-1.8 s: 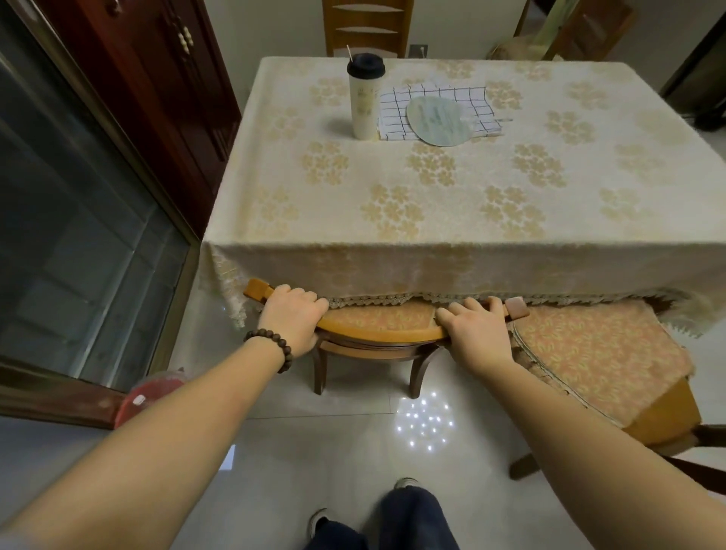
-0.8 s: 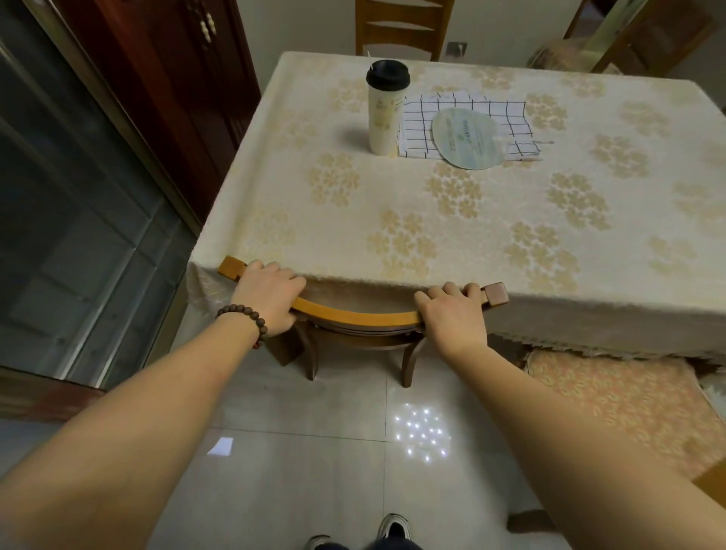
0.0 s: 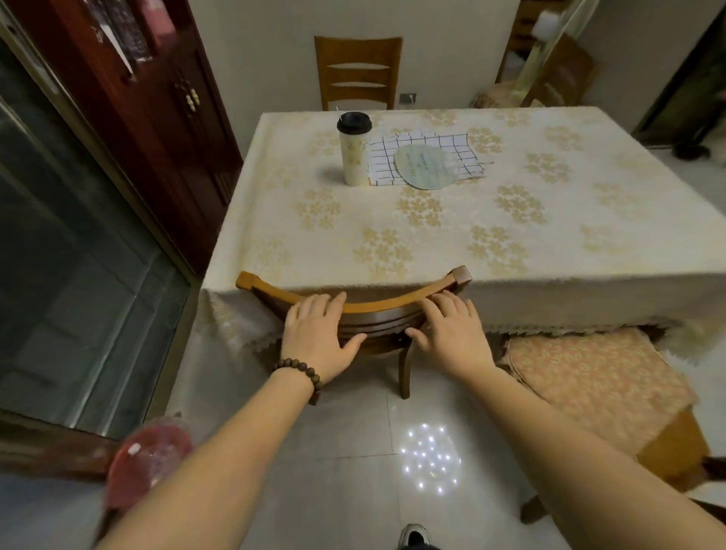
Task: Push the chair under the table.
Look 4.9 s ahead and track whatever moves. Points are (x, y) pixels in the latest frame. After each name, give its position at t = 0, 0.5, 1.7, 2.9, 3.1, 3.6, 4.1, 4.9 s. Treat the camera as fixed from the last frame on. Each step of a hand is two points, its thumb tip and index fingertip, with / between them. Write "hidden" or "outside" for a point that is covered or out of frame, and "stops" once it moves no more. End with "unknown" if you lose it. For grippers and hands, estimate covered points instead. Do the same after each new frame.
wooden dining chair with cushion: (618, 403) (618, 403) (723, 470) (708, 483) (714, 480) (695, 452) (633, 389) (611, 318)
left hand: (364, 328)/(343, 289) (513, 468)/(499, 408) outside outside outside outside (694, 393)/(670, 381) (620, 302)/(598, 291)
right hand: (409, 325)/(420, 299) (559, 494)/(583, 473) outside outside outside outside outside (714, 295)/(710, 289)

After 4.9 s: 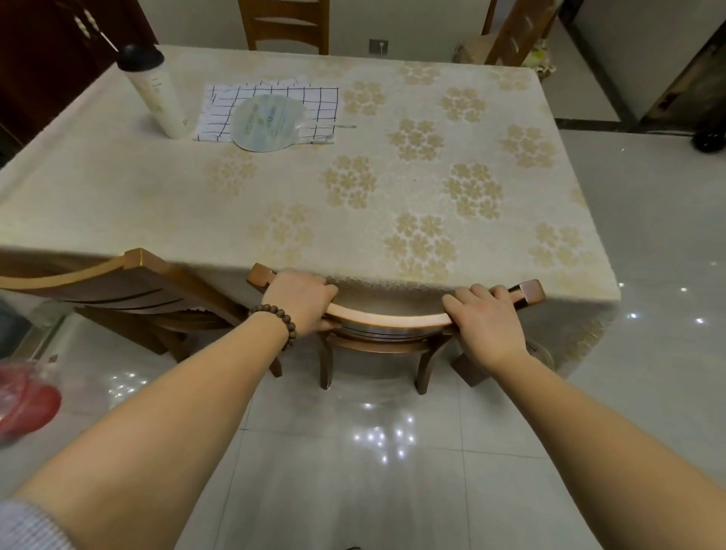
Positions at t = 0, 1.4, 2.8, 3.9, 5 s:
wooden dining chair with cushion: (386, 331) outside stops
left hand: (344, 317)/(325, 299) (603, 479)/(573, 400) outside (698, 25)/(675, 17) (555, 15)/outside
right hand: (468, 324)/(457, 316) (658, 493)/(690, 461) outside (718, 27)/(708, 18) outside

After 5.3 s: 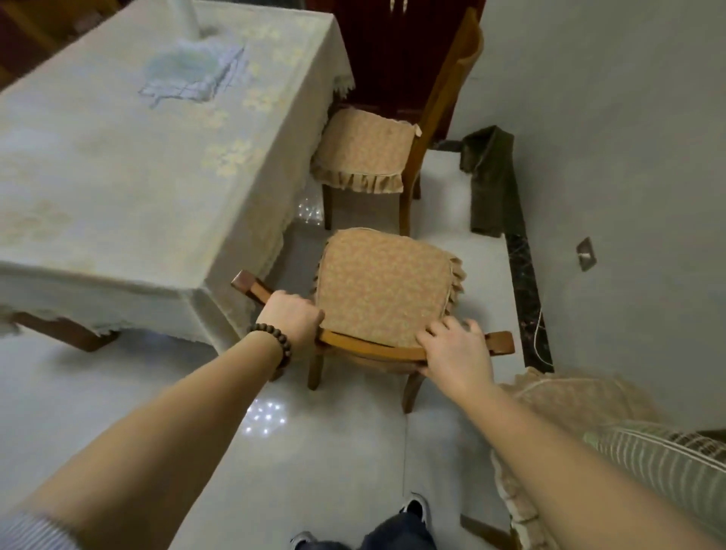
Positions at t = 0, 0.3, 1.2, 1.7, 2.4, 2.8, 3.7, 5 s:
wooden dining chair with cushion: (374, 340) (379, 338) (389, 290) (385, 220) (403, 184) (432, 192) (425, 217) (340, 193)
left hand: (330, 334)/(312, 324) (331, 335)/(316, 325) (381, 293)/(364, 293) (387, 201)/(365, 199) (416, 156)/(394, 159) (453, 176)/(431, 181) (460, 202)/(452, 211) (347, 179)/(332, 188)
right hand: (419, 371)/(424, 342) (432, 387)/(437, 356) (462, 272)/(459, 259) (448, 180)/(443, 175) (450, 129)/(441, 126) (483, 148)/(478, 140) (454, 155)/(450, 151) (355, 145)/(346, 138)

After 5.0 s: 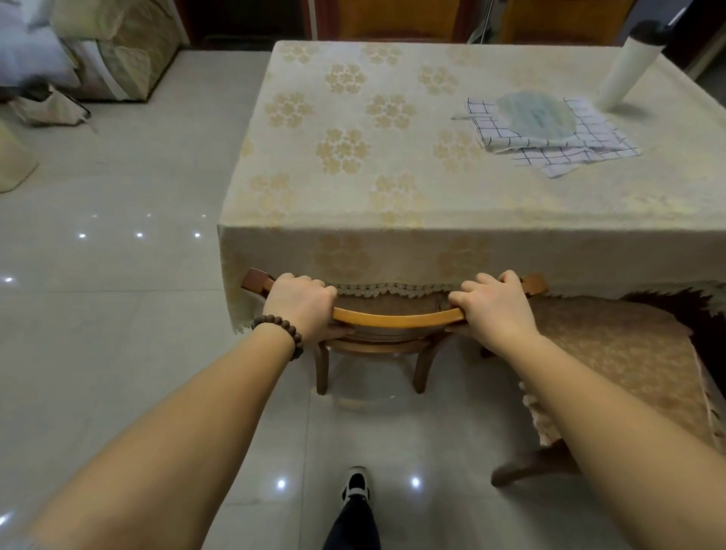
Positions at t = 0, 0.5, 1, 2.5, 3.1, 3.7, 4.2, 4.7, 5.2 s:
wooden dining chair with cushion: (386, 329) (378, 282) (382, 279) (403, 277) stops
wooden dining chair with cushion: (635, 386) (635, 386) (635, 386) (709, 458) (674, 458) (663, 447) (665, 421) (618, 374) (596, 343)
left hand: (356, 324)/(326, 305) (349, 259)/(321, 243) (364, 262)/(346, 216) outside outside outside outside outside outside/(711, 314)
right hand: (445, 324)/(454, 308) (428, 260)/(437, 248) (423, 256)/(433, 212) outside outside outside outside outside outside

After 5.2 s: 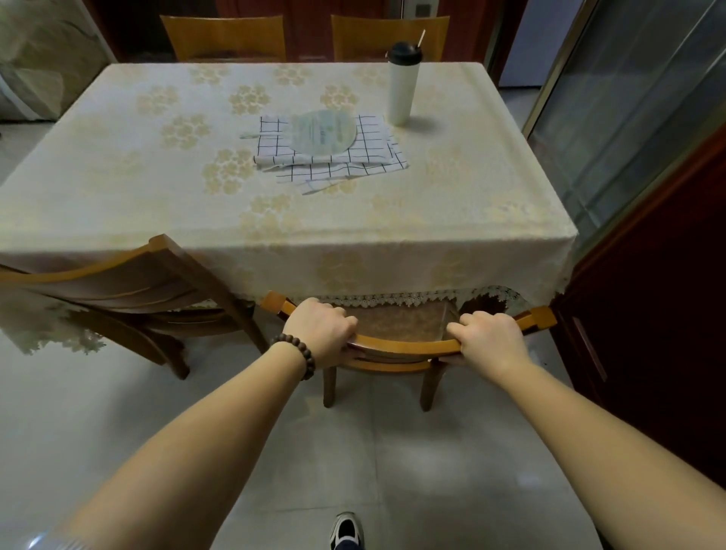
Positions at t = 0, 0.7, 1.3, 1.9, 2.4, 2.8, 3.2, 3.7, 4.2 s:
wooden dining chair with cushion: (391, 352) (405, 297) (408, 292) (395, 284) (402, 286) (395, 287) (400, 284) (395, 277) (392, 280)
left hand: (363, 340)/(345, 327) (387, 288)/(365, 274) (393, 283)/(375, 265) (375, 272)/(357, 259) (387, 285)/(382, 246) (368, 278)/(334, 266) (375, 275)/(340, 262) (367, 262)/(333, 251) (370, 252)/(351, 214)
right hand: (449, 364)/(463, 345) (448, 288)/(467, 273) (455, 283)/(465, 261) (445, 289)/(445, 269) (443, 282)/(448, 253) (424, 281)/(450, 278) (432, 280)/(454, 274) (421, 269)/(443, 265) (424, 251)/(440, 223)

